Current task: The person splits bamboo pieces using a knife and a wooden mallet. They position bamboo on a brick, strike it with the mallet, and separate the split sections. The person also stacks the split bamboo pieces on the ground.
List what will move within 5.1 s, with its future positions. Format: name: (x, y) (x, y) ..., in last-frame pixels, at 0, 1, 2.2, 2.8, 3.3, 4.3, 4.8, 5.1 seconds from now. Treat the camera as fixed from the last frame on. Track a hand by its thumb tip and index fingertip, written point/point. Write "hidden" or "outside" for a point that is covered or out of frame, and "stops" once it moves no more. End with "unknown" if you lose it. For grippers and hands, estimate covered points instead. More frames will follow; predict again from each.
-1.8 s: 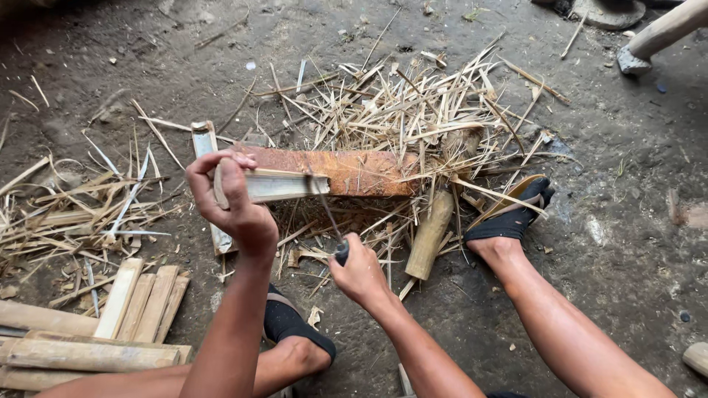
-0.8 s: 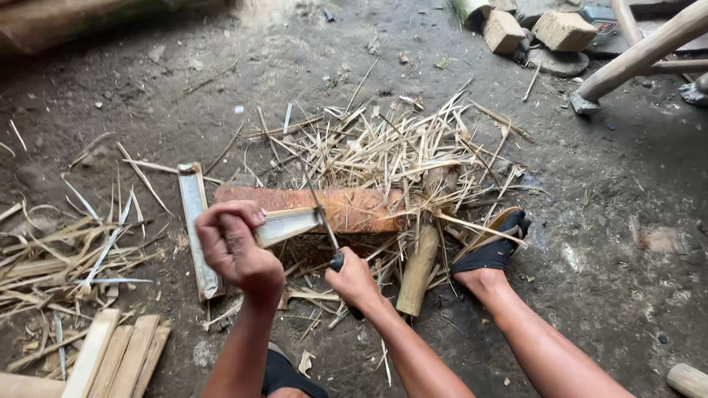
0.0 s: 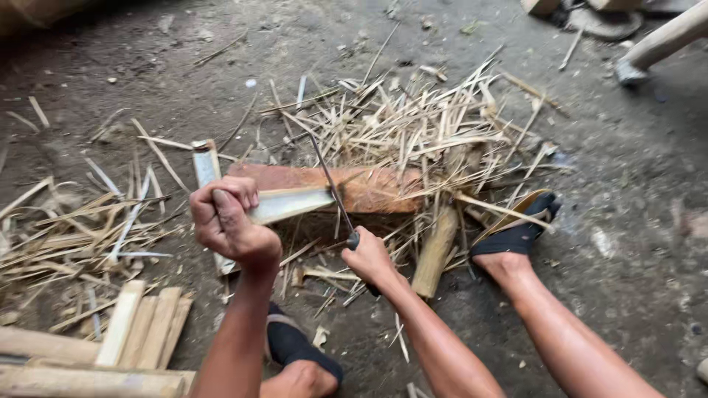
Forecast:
long knife with black handle: (337, 201) (352, 207) (344, 224) (336, 230) (307, 238) (367, 221) (359, 215) (359, 239)
split bamboo piece: (282, 205) (280, 190) (303, 257) (307, 252) (309, 231) (296, 242) (291, 237) (279, 229)
left hand: (214, 192)/(230, 196) (213, 192)/(222, 186) (275, 280)/(268, 275) (270, 263)/(266, 276) (268, 259)/(264, 266) (248, 249)/(250, 256) (251, 237)/(249, 247) (234, 219)/(234, 208)
right hand: (343, 252)/(350, 244) (353, 254)/(360, 249) (359, 271)/(373, 259) (373, 262)/(376, 256) (358, 290)/(360, 271) (372, 257)/(383, 249) (366, 248)/(376, 240) (361, 278)/(369, 276)

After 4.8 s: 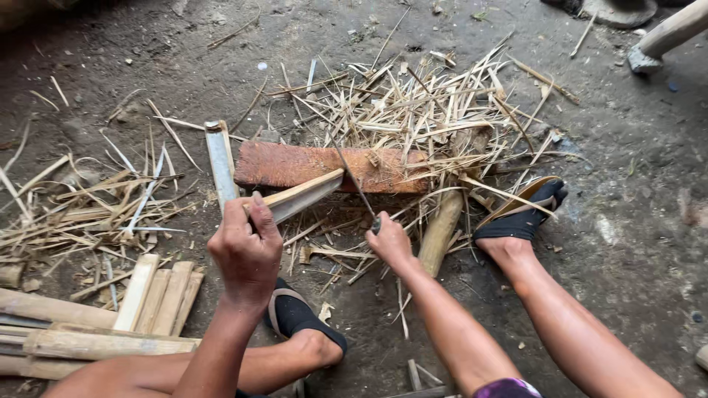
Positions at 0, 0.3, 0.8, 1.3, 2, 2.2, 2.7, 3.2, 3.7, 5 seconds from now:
long knife with black handle: (361, 195) (359, 217) (329, 186) (350, 193) (340, 210) (346, 197) (314, 188) (353, 199) (344, 191) (361, 207)
split bamboo piece: (293, 199) (282, 189) (290, 176) (289, 172) (291, 170) (299, 174) (300, 171) (301, 158) (305, 158) (289, 141)
left hand: (256, 196)/(253, 206) (240, 175)/(240, 166) (271, 174)/(255, 172) (265, 173)/(245, 167) (290, 163)/(265, 161) (292, 160)/(264, 152) (288, 150)/(264, 148) (296, 146)/(274, 148) (293, 125)/(267, 127) (305, 127)/(269, 122)
right hand: (366, 227)/(376, 220) (360, 255)/(368, 254) (339, 244)/(349, 236) (361, 240)/(371, 234) (344, 244)/(348, 239) (353, 244)/(363, 244) (337, 251)/(343, 239) (357, 237)/(364, 238) (344, 241)/(352, 238) (363, 248)/(370, 248)

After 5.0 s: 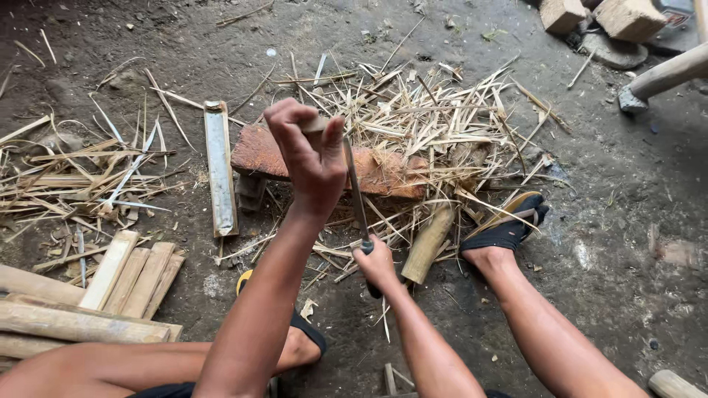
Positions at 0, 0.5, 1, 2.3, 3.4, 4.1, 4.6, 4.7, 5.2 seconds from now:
long knife with black handle: (360, 210) (295, 224) (223, 287) (334, 215) (318, 199) (310, 188) (346, 196) (344, 195) (307, 175)
split bamboo piece: (321, 133) (206, 178) (134, 317) (48, 339) stops
split bamboo piece with pale inside: (220, 169) (220, 169) (220, 169) (291, 174) (303, 174) (294, 183) (300, 169) (298, 175) (308, 177)
left hand: (336, 122)/(301, 113) (218, 197)/(191, 200) (127, 305)/(82, 324) (269, 132)/(272, 126) (278, 180)/(266, 170) (261, 166)/(268, 154) (266, 163)/(273, 152) (260, 163)/(267, 154) (285, 189)/(273, 182)
right hand: (357, 251)/(364, 251) (304, 269)/(312, 265) (246, 323)/(258, 313) (325, 261)/(339, 255) (322, 230)/(334, 214) (329, 241)/(335, 233) (340, 237)/(348, 233) (346, 235)/(354, 235) (320, 257)/(329, 246)

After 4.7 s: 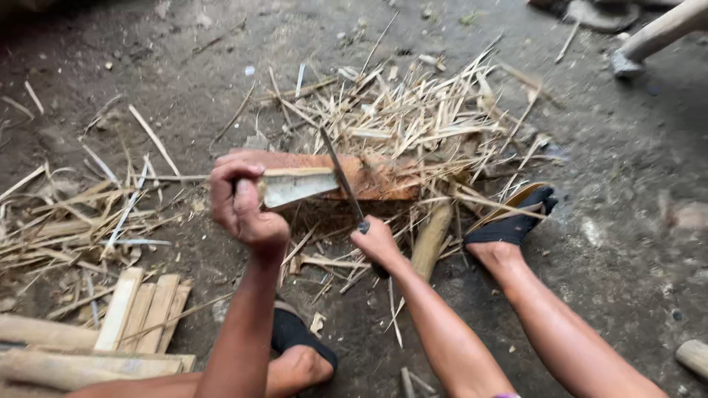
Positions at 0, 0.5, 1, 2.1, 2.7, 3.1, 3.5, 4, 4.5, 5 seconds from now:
long knife with black handle: (348, 193) (303, 184) (307, 208) (345, 202) (402, 232) (355, 268) (336, 289) (322, 251) (311, 244) (351, 226)
split bamboo piece with pale inside: (293, 187) (305, 188) (296, 194) (296, 200) (312, 226) (325, 281) (321, 268) (318, 263) (310, 269) (305, 269)
left hand: (249, 184)/(254, 173) (279, 208)/(266, 202) (265, 206)/(251, 201) (255, 203)/(241, 194) (287, 231)/(284, 211) (316, 311)/(305, 304) (310, 304)/(296, 301) (297, 298)/(289, 288) (289, 294)/(282, 289) (286, 294)/(277, 285)
right hand: (356, 234)/(364, 233) (330, 268)/(338, 254) (337, 257)/(341, 247) (351, 242)/(360, 238) (398, 263)/(407, 255) (373, 316)/(380, 295) (362, 324)/(365, 304) (360, 316)/(367, 298) (365, 316)/(368, 300) (377, 287)/(381, 275)

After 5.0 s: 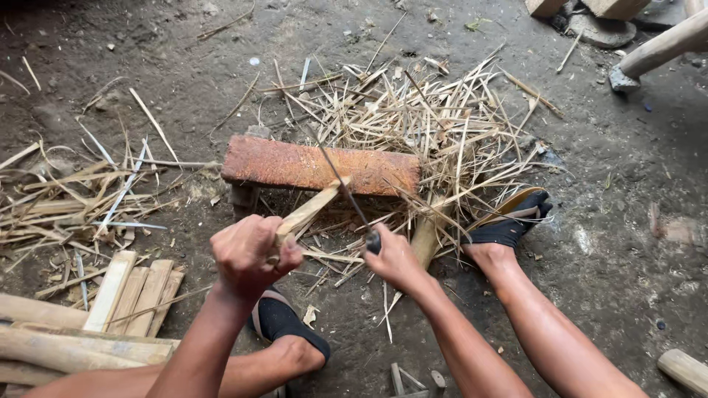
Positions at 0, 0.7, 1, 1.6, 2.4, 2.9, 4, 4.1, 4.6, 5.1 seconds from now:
long knife with black handle: (350, 197) (346, 186) (354, 198) (308, 217) (351, 213) (359, 261) (313, 211) (304, 222) (326, 216) (313, 193)
split bamboo piece with pale inside: (304, 213) (303, 203) (294, 215) (310, 198) (304, 209) (310, 219) (290, 219) (299, 224) (287, 223) (279, 212)
left hand: (285, 230)/(278, 220) (266, 227)/(261, 218) (258, 234)/(255, 225) (270, 215)/(265, 217) (279, 202)/(268, 212) (311, 208)/(277, 217) (282, 223)/(267, 198) (281, 222)/(271, 206) (289, 228)/(275, 206) (260, 214)/(246, 192)
right hand: (368, 256)/(373, 246) (361, 244)/(370, 235) (366, 245)/(375, 235) (350, 276)/(354, 260) (362, 259)/(368, 253) (353, 293)/(365, 286) (326, 295)/(336, 288) (321, 295)/(332, 283) (334, 286)/(346, 282) (339, 262)/(345, 257)

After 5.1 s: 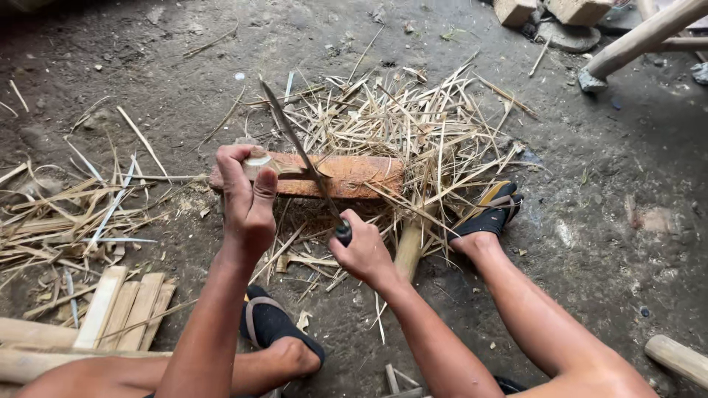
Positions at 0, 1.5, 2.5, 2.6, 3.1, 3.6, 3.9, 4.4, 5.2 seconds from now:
long knife with black handle: (313, 174) (333, 208) (351, 226) (352, 227) (357, 224) (289, 168) (315, 165) (288, 167) (315, 174)
split bamboo piece with pale inside: (282, 171) (286, 184) (309, 225) (304, 188) (285, 154) (297, 144) (295, 129) (302, 132) (298, 134)
left hand: (266, 170)/(254, 156) (272, 189)/(262, 176) (315, 204)/(320, 199) (313, 188)/(311, 183) (268, 123)/(268, 119) (244, 130)/(254, 126) (242, 121)/(249, 119) (247, 125)/(253, 125) (262, 132)/(263, 128)
right hand: (340, 236)/(345, 233) (341, 253)/(346, 250) (348, 269)/(358, 262) (350, 270)/(359, 259) (351, 270)/(362, 259) (312, 231)/(323, 219) (320, 209)/(329, 199) (327, 215)/(333, 209) (333, 219)/(337, 211)

